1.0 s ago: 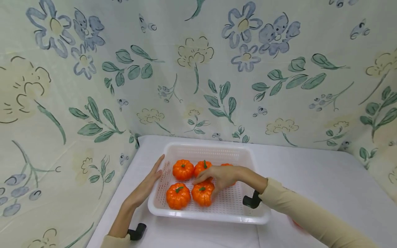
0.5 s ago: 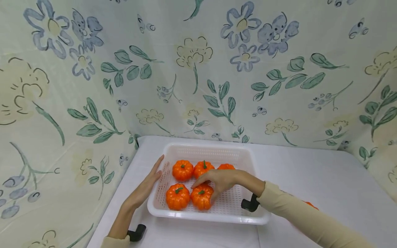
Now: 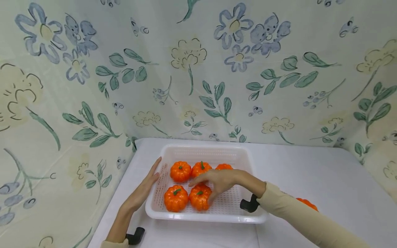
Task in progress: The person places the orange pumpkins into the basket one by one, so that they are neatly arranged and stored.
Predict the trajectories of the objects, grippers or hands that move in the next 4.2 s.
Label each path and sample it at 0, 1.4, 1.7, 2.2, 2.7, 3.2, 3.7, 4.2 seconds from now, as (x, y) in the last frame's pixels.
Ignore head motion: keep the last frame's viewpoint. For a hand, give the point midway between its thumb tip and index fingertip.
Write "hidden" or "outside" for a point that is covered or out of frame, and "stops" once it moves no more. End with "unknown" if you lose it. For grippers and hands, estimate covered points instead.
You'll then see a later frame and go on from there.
small orange pumpkin: (305, 208) (305, 208) (307, 214) (303, 208) (287, 183) (268, 167) (244, 170) (228, 183)
right hand: (201, 196) (303, 203) (306, 209) (302, 206) (286, 182) (268, 167) (243, 169) (228, 184)

